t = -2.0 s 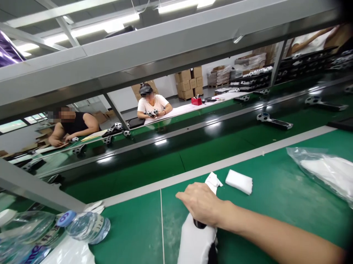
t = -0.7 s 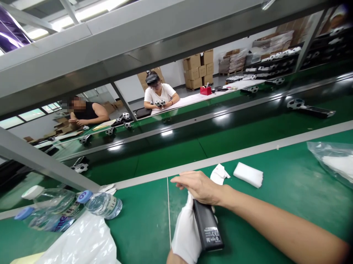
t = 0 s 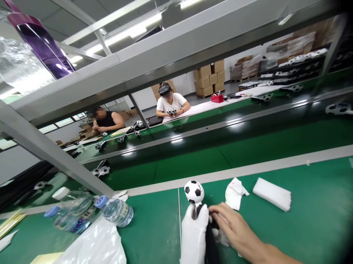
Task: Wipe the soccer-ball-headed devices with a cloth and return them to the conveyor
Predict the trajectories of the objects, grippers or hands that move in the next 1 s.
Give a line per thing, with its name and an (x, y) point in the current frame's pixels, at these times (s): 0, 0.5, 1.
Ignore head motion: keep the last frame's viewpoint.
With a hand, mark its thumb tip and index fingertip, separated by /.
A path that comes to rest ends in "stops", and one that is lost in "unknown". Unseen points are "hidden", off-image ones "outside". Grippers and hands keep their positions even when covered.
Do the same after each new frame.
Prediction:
crumpled white wiping cloth: (222, 235) (234, 209) (190, 196)
left hand: (207, 204)/(204, 206) (207, 211)/(209, 211) (213, 216)/(214, 213)
right hand: (216, 216)/(208, 212) (221, 187)/(215, 189) (185, 195)/(182, 197)

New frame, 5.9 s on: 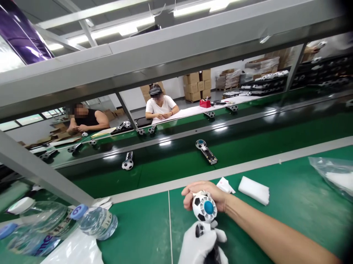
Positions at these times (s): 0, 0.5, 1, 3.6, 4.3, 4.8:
soccer-ball-headed black device: (206, 229) (197, 228) (204, 238) (205, 149) stops
soccer-ball-headed black device: (128, 161) (128, 161) (128, 161) (178, 185) (186, 223) (200, 228)
crumpled white wiping cloth: (202, 195) (193, 196) hidden (210, 207) (216, 234) (187, 208)
left hand: (214, 226)/(217, 226) (200, 223)/(212, 229) (201, 223)/(210, 223) (156, 173)/(153, 170) (192, 221)/(183, 212) (201, 220)/(207, 225)
right hand: (190, 190)/(182, 196) (186, 187)/(181, 188) (180, 205)/(175, 206) (198, 193)/(190, 191) (201, 236)/(199, 234) (186, 210)/(175, 205)

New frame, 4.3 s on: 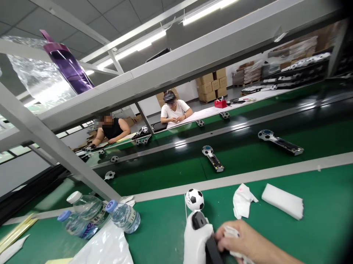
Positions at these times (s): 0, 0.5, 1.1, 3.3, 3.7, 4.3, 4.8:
soccer-ball-headed black device: (201, 224) (214, 231) (214, 229) (225, 236) (220, 234) (206, 211) (202, 220)
crumpled white wiping cloth: (234, 241) (203, 211) (201, 207) (208, 217) (232, 203) (254, 234) outside
left hand: (209, 224)/(199, 214) (217, 225)/(224, 231) (221, 228)/(227, 232) unknown
right hand: (217, 239)/(215, 238) (202, 213)/(190, 207) (201, 209)/(190, 202) (208, 206)/(197, 204) (212, 181)/(206, 182) (221, 199)/(223, 208) (218, 240)/(214, 242)

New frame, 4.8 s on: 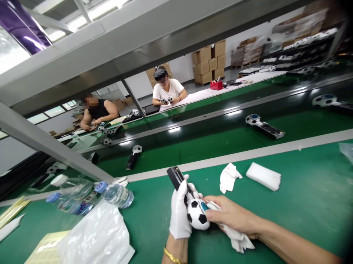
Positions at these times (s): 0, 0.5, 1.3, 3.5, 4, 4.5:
soccer-ball-headed black device: (189, 198) (187, 202) (190, 199) (203, 130) stops
soccer-ball-headed black device: (133, 157) (133, 157) (133, 157) (197, 194) (201, 201) (199, 202)
crumpled white wiping cloth: (234, 233) (233, 238) (232, 234) (227, 193) (188, 187) hidden
left hand: (186, 183)/(186, 177) (193, 186)/(194, 184) (198, 183)/(198, 188) (201, 193)/(202, 195) (207, 201)/(209, 200) (206, 200)/(211, 202)
right hand: (203, 213)/(200, 214) (206, 223)/(197, 214) (207, 220)/(201, 214) (214, 170)/(208, 173) (187, 182)/(180, 182) (188, 187)/(182, 189)

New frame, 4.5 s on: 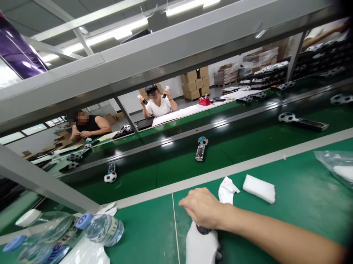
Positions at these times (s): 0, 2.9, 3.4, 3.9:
soccer-ball-headed black device: (203, 227) (182, 153) stops
soccer-ball-headed black device: (111, 173) (111, 173) (139, 154) (164, 228)
left hand: (209, 223)/(214, 225) (158, 163)/(147, 158) (147, 164)/(139, 163) (140, 201)/(153, 190)

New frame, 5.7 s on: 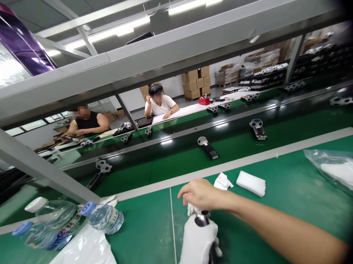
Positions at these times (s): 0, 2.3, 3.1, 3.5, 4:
soccer-ball-headed black device: (203, 220) (186, 152) stops
crumpled white wiping cloth: (193, 208) hidden (207, 204) (209, 210) (209, 211)
small clear bottle with blue cap: (104, 217) (104, 217) (159, 222) (186, 224) (186, 224)
left hand: (206, 215)/(212, 219) (144, 194)/(131, 186) unknown

